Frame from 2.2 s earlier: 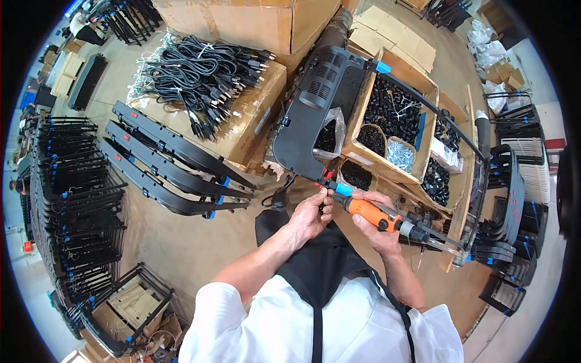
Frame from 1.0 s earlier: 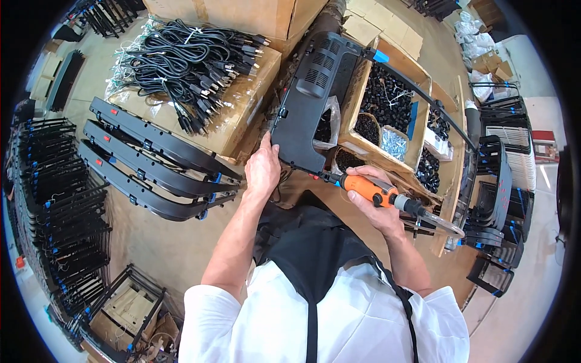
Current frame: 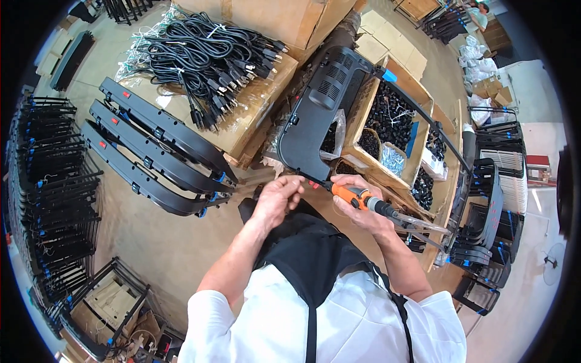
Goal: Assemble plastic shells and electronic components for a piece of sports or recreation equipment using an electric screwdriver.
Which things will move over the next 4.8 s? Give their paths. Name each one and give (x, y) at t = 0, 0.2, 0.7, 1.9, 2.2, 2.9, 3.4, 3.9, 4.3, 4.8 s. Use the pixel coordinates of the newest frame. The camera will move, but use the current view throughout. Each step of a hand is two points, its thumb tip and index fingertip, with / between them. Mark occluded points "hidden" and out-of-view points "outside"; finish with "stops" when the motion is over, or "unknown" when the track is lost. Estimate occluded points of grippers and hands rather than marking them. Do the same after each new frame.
orange powered screwdriver: (354, 195) (354, 192) (356, 199) (330, 180) (329, 178) (347, 160) (335, 139) (317, 129) stops
handful of small black screws: hidden (301, 206) (301, 198) hidden hidden (294, 168) (300, 162) hidden hidden hidden
left hand: (296, 179)/(302, 181) (306, 186)/(310, 191) (299, 177)/(306, 180) (299, 184)/(305, 190) (297, 185)/(302, 186) (288, 146)/(299, 151) (290, 143)/(303, 147) (299, 158)/(308, 164) (288, 158)/(297, 163) (283, 155)/(293, 160)
right hand: (338, 200)/(340, 183) (337, 198)/(340, 179) (333, 205)/(340, 181) (313, 186)/(313, 168) (312, 184)/(310, 164) (325, 169)/(329, 140) (314, 147)/(318, 120) (298, 138)/(298, 120) (299, 140)/(300, 124) (300, 139)/(297, 118)

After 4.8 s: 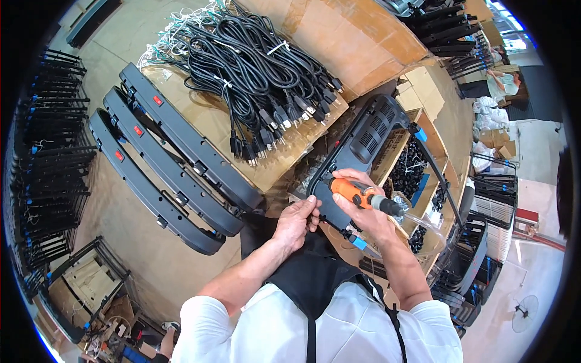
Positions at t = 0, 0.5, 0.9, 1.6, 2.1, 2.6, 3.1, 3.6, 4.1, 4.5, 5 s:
orange powered screwdriver: (357, 193) (444, 191) (458, 161) (440, 125) (437, 125) (439, 125) (449, 125) (448, 118) (445, 114) (431, 104) (429, 104)
handful of small black screws: hidden (381, 183) (407, 159) (395, 160) (394, 151) (394, 145) (397, 132) (397, 128) (400, 128) (400, 151) (394, 151)
left hand: (312, 199)/(319, 205) (382, 163)/(388, 167) (408, 141)/(413, 146) (398, 148)/(400, 150) (395, 136)/(398, 141) (392, 127)/(397, 133) (394, 116)/(400, 119) (390, 111)/(398, 113) (394, 112)/(402, 114) (401, 133)/(403, 142) (394, 135)/(399, 140)
right hand: (339, 197)/(342, 177) (429, 191)/(437, 172) (448, 158)/(453, 144) (430, 123)/(432, 114) (426, 125)/(427, 117) (429, 124)/(432, 112) (438, 124)/(440, 111) (438, 118)/(439, 105) (434, 112)/(436, 100) (419, 105)/(422, 93) (416, 106)/(418, 96)

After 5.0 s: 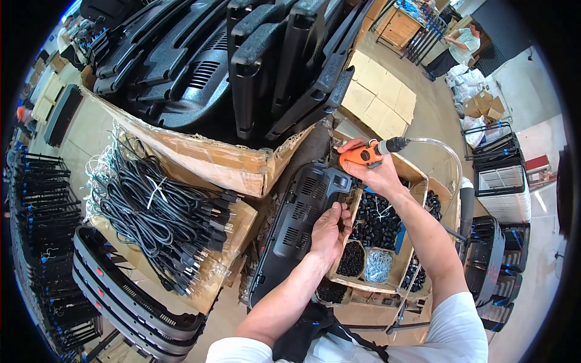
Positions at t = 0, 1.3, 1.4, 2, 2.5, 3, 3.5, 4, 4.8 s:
orange powered screwdriver: (364, 154) (359, 150) (358, 149) (361, 179) (334, 169) (326, 168) (324, 167) (405, 234) (383, 342)
black tube frame with vented plastic shell: (296, 222) (296, 222) (296, 222) (296, 222) (296, 222) (296, 222) (296, 222) (296, 222) (277, 229)
handful of small black screws: (341, 224) (335, 209) (334, 209) (318, 203) (323, 218) (329, 258) (323, 268) (314, 276) hidden
left hand: (337, 205)/(344, 206) (326, 191)/(336, 190) (325, 190)/(335, 190) (303, 184)/(313, 185) (312, 204)/(324, 201) (325, 244)/(333, 244) (318, 254)/(328, 253) (315, 262)/(322, 261) (334, 321)/(317, 313)
right hand: (345, 168)/(346, 149) (341, 165)/(341, 145) (341, 164)/(342, 144) (340, 195)/(340, 164) (312, 183)/(313, 162) (306, 185)/(305, 167) (305, 187)/(302, 166) (384, 242)/(395, 214) (381, 336)/(382, 332)

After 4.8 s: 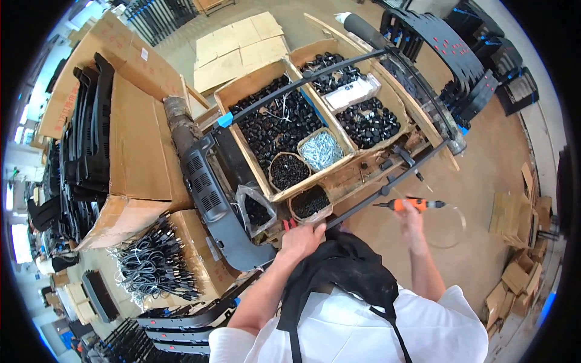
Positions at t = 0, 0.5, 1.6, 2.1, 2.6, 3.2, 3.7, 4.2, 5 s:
orange powered screwdriver: (410, 205) (357, 181) stops
black tube frame with vented plastic shell: (216, 205) (216, 217) (229, 193) (186, 243) outside (214, 341) (212, 329) (202, 346) (215, 354)
left hand: (323, 227)/(312, 233) (317, 220)/(306, 237) (299, 229)/(310, 223) (294, 271)/(302, 259) outside (201, 347)/(198, 344) (189, 327)/(183, 324) (209, 338)/(209, 318) (278, 282)/(280, 278)
right hand: (405, 201)/(407, 196) (352, 198)/(350, 206) (262, 90)/(275, 92) (246, 41)/(272, 43) unknown

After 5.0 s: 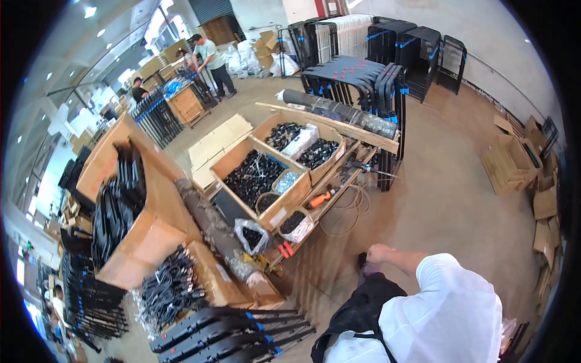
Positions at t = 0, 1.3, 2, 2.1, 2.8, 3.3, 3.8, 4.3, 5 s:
black tube frame with narrow top panel: (390, 86) (421, 81) (430, 123) (428, 120) (272, 127) (181, 212) (185, 199) (219, 194) (273, 132)
left hand: (291, 319)/(294, 318) (344, 181)/(344, 186) (433, 150)/(431, 157) (433, 150)/(429, 157) (299, 183)/(302, 187) (236, 264)/(241, 269) (229, 268)/(224, 271) (218, 278)/(213, 286) (294, 159)/(295, 161)
right hand: (369, 259)/(371, 258) (417, 113)/(416, 119) (413, 215)/(408, 219) (412, 206)/(407, 210) (433, 143)/(426, 146) (360, 117)/(362, 120) (355, 153)/(355, 155) (356, 172)/(356, 174) (367, 170)/(370, 169)

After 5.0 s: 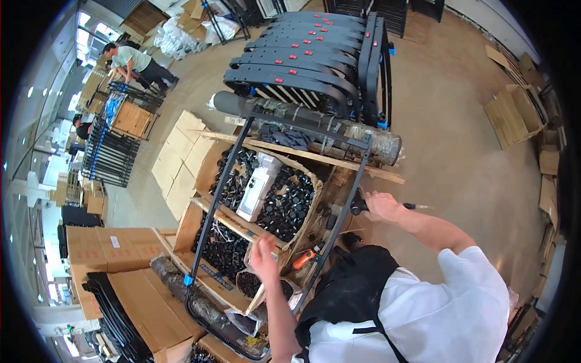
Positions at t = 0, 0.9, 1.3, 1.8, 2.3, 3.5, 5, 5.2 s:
black pneumatic tool with teal fitting: (368, 205) (392, 143) (393, 148) (392, 149) (395, 149) (244, 97) (205, 176) (194, 202)
left hand: (262, 241)/(264, 235) (380, 121)/(384, 120) (381, 128)/(384, 127) (384, 127)/(386, 128) (387, 121)/(390, 122) (222, 84)/(230, 86) (179, 170)/(187, 167) (170, 195)/(178, 193)
right hand: (367, 212)/(372, 204) (381, 148)/(392, 146) (382, 153)/(391, 149) (386, 158)/(392, 160) (386, 155)/(391, 154) (239, 104)/(248, 103) (199, 184)/(208, 182) (190, 209)/(198, 204)

